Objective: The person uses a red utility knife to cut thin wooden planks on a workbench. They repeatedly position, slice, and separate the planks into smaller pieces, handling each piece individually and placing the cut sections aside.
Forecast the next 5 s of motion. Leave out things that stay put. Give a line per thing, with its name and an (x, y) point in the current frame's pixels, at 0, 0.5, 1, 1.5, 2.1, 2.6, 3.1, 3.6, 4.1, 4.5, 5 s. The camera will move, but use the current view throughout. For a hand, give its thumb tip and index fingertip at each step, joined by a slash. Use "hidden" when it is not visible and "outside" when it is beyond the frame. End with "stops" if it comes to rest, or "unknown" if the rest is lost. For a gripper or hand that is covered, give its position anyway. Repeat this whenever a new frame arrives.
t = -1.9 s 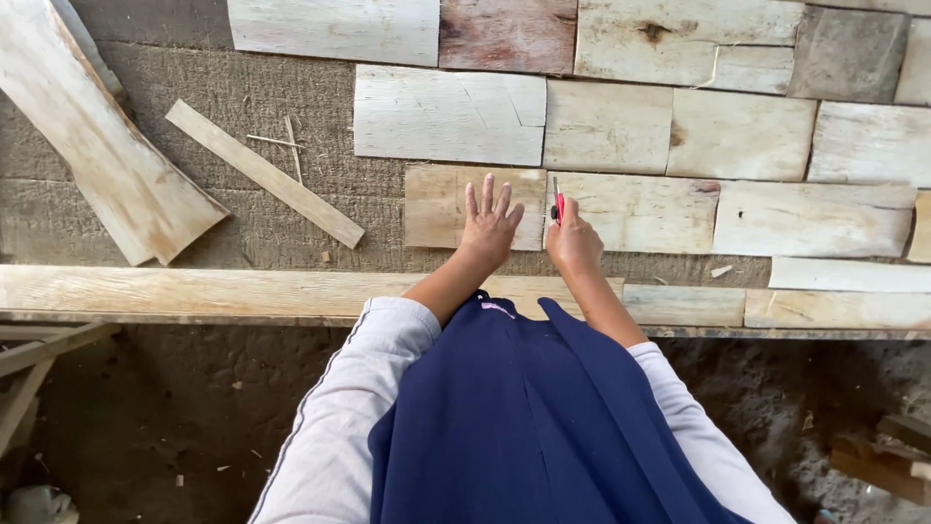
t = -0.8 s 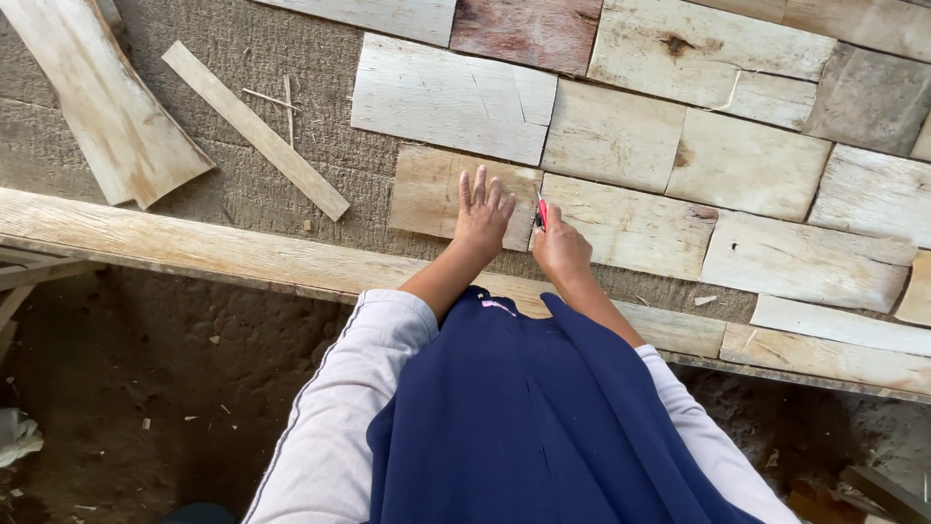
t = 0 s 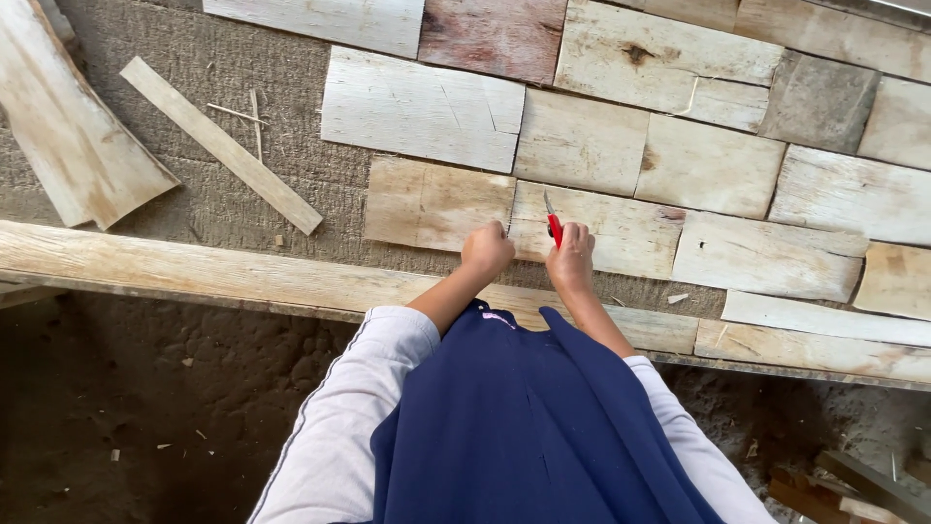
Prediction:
red utility knife: (554, 227) (562, 222) (567, 220) (520, 216) (525, 205) (600, 225) (557, 239) (581, 241) (588, 239) stops
short tan veneer rectangle: (439, 205) (439, 205) (439, 205) (439, 205) (438, 206) (522, 231) (577, 232) (603, 233) (611, 232) stops
pale speckled veneer rectangle: (596, 231) (598, 231) (594, 229) (385, 77) (344, 87) stops
left hand: (510, 243)/(504, 242) (520, 246)/(514, 246) (511, 228)/(511, 211) (350, 170)/(336, 168) (381, 220)/(364, 212) (457, 233)/(455, 228) (515, 233)/(512, 232) (540, 230)/(538, 231) (544, 233)/(543, 232) stops
right hand: (559, 249)/(562, 235) (566, 243)/(567, 231) (570, 232)/(569, 225) (509, 227)/(524, 216) (501, 218)/(513, 212) (577, 239)/(588, 236) (551, 254)/(564, 236) (574, 256)/(589, 239) (582, 253)/(594, 239) stops

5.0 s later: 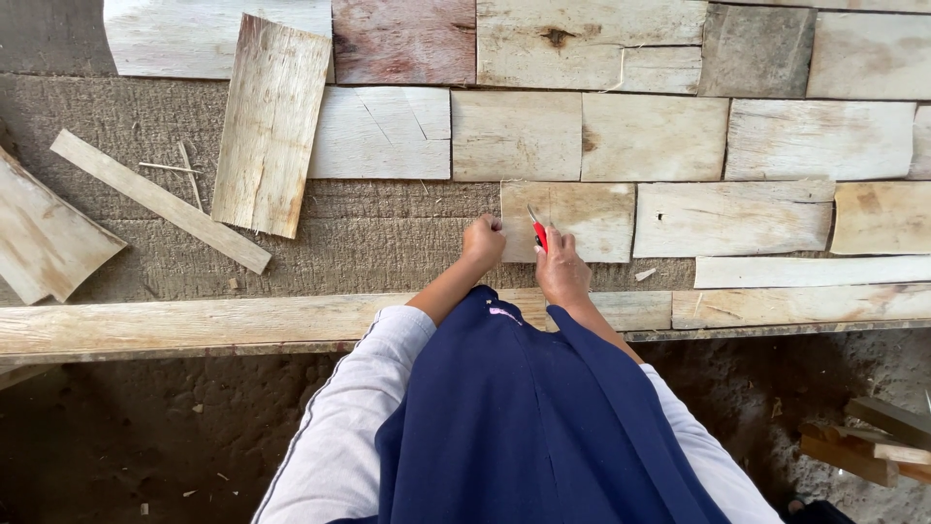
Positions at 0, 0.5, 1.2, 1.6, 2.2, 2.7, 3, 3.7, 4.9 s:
red utility knife: (540, 233) (541, 234) (542, 232) (547, 230) (502, 224) (346, 205) (314, 191) (256, 186) (411, 253)
pale speckled veneer rectangle: (272, 127) (272, 127) (272, 127) (272, 127) (272, 127) (272, 127) (263, 117) (122, 54) (386, 218)
left hand: (505, 234)/(502, 233) (508, 233)/(505, 232) (501, 233)/(502, 233) (499, 232)/(500, 230) (459, 226)/(455, 216) (310, 223)/(293, 206) (277, 224)/(266, 204) (153, 138)/(162, 115) (393, 245)/(385, 245)
right hand: (536, 250)/(547, 232) (538, 249)/(548, 232) (540, 247)/(549, 230) (545, 247)/(555, 232) (502, 238)/(510, 227) (335, 220)/(342, 213) (289, 197)/(307, 188) (254, 187)/(249, 179) (417, 263)/(412, 240)

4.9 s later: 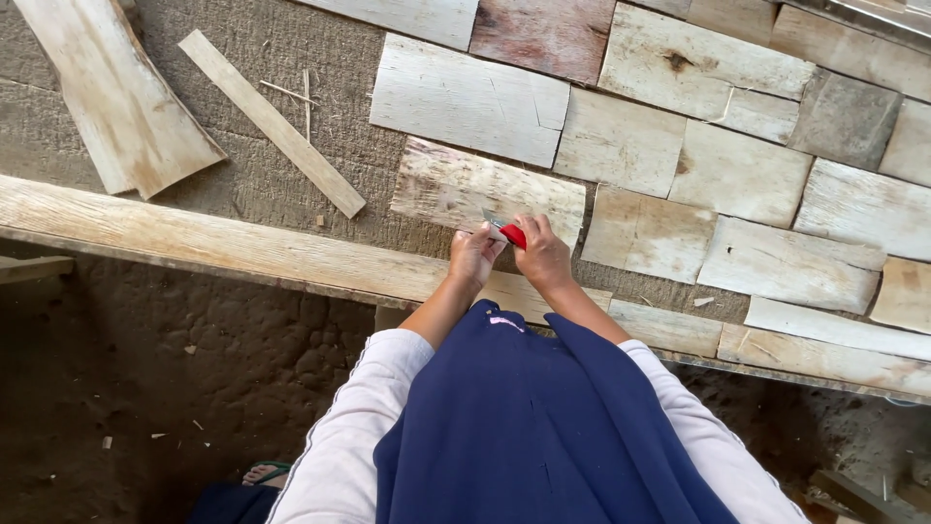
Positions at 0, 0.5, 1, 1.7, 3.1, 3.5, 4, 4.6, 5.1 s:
red utility knife: (512, 234) (525, 229) (537, 226) (539, 227) (577, 216) (584, 211) (563, 203) (402, 185) (318, 150)
narrow wooden strip: (272, 124) (272, 124) (272, 124) (272, 124) (272, 124) (272, 124) (272, 124) (272, 124) (240, 109)
left hand: (489, 223)/(477, 223) (500, 226)/(498, 242) (433, 193)/(410, 174) (428, 192)/(412, 177) (521, 232)/(529, 191) (517, 244)/(527, 202) (506, 241)/(520, 202) (383, 213)/(388, 183) (216, 158)/(156, 117)
right hand: (514, 245)/(517, 222) (530, 245)/(532, 227) (537, 243)/(545, 221) (537, 244)/(546, 223) (580, 239)/(588, 211) (589, 232)/(595, 199) (566, 216)/(569, 193) (403, 199)/(405, 182) (312, 174)/(328, 156)

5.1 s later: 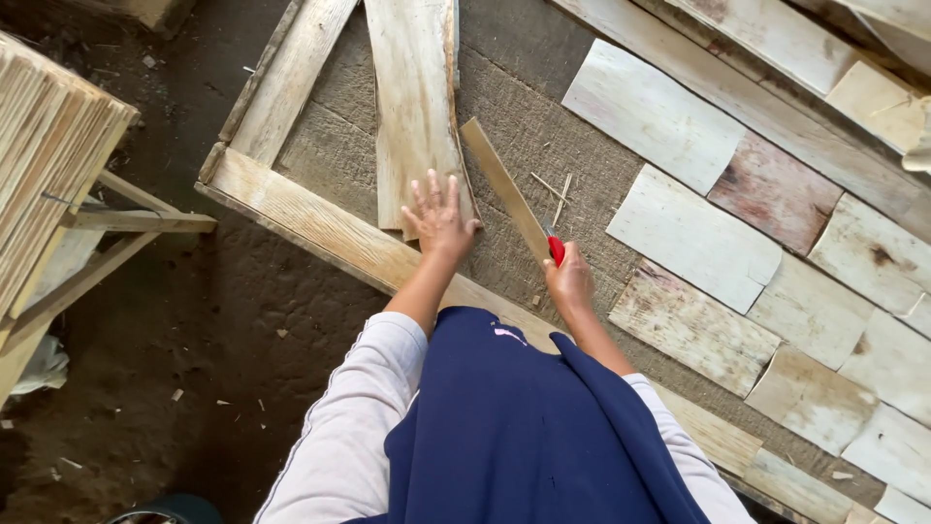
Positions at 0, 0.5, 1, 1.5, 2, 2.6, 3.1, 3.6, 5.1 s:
red utility knife: (556, 249) (524, 218) (472, 184) (448, 142) (452, 120) (466, 104) (467, 114) (467, 146) (465, 185)
narrow wooden strip: (509, 194) (496, 141) (455, 90) (422, 49) (437, 10) outside (431, 5) (362, 84) (446, 109)
long bark-edged veneer sheet: (417, 95) (416, 77) (427, 79) (371, 59) (347, 61) (360, 57) (360, 50) (335, 50) (335, 50)
knotted veneer piece with reddish end: hidden hidden hidden (420, 97) (414, 91) (431, 78) (424, 92) (425, 106) (455, 135)
left hand: (477, 226)/(452, 181) (438, 199)/(386, 157) (407, 140)/(395, 142) (328, 94)/(338, 112) (301, 91)/(314, 109) (318, 98)/(318, 103) (344, 107)/(336, 60) (432, 115)/(448, 104) (436, 158)/(424, 135)
right hand: (543, 266)/(559, 255) (489, 232)/(519, 220) (444, 196)/(470, 187) (425, 158)/(455, 152) (422, 146)/(451, 138) (441, 132)/(458, 125) (442, 150)/(443, 123) (455, 173)/(453, 133) (447, 187)/(486, 169)

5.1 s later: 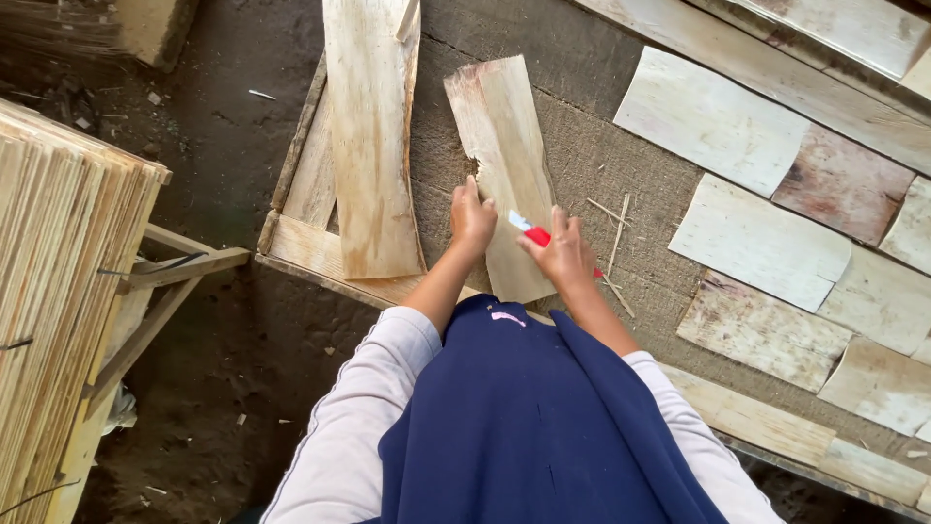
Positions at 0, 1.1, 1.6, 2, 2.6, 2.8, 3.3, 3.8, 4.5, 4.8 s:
red utility knife: (535, 234) (519, 246) (515, 244) (522, 250) (522, 259) (525, 259) (524, 257) (555, 235) (537, 231) (545, 226)
left hand: (492, 203)/(472, 180) (496, 213)/(496, 166) (496, 212)/(495, 162) (506, 215)/(496, 154) (506, 214)/(496, 152) (506, 214)/(496, 151) (506, 212)/(494, 145) (505, 211)/(493, 144) stops
right hand: (519, 241)/(553, 212) (516, 260)/(533, 227) (517, 262)/(528, 226) (518, 264)/(534, 229) (524, 277)/(532, 229) (529, 280)/(533, 230) (526, 274)/(530, 226) (541, 252)/(545, 222) (525, 252)/(529, 233) (534, 248)/(536, 228)

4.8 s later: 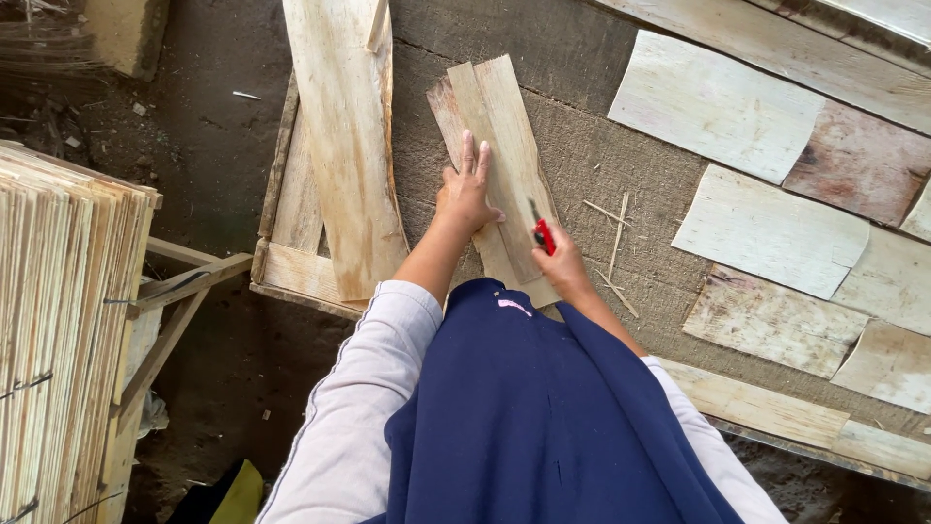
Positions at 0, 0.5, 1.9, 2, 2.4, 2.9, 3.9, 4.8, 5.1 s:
red utility knife: (543, 234) (555, 130) (490, 112) (494, 120) (499, 140) (511, 175) (523, 206) (556, 250) (511, 132)
left hand: (500, 221)/(483, 146) (495, 217)/(483, 135) (501, 220)/(482, 137) (502, 219)/(482, 136) (498, 221)/(482, 138) (492, 217)/(483, 137) (486, 213)/(494, 175) (488, 227)/(495, 170) (494, 229)/(498, 160)
right hand: (533, 258)/(534, 236) (545, 135)/(551, 127) (491, 137)/(503, 128) (498, 145)/(506, 137) (504, 165)/(512, 156) (518, 199)/(525, 193) (529, 230)/(536, 221) (556, 277)/(566, 268) (505, 153)/(524, 147)

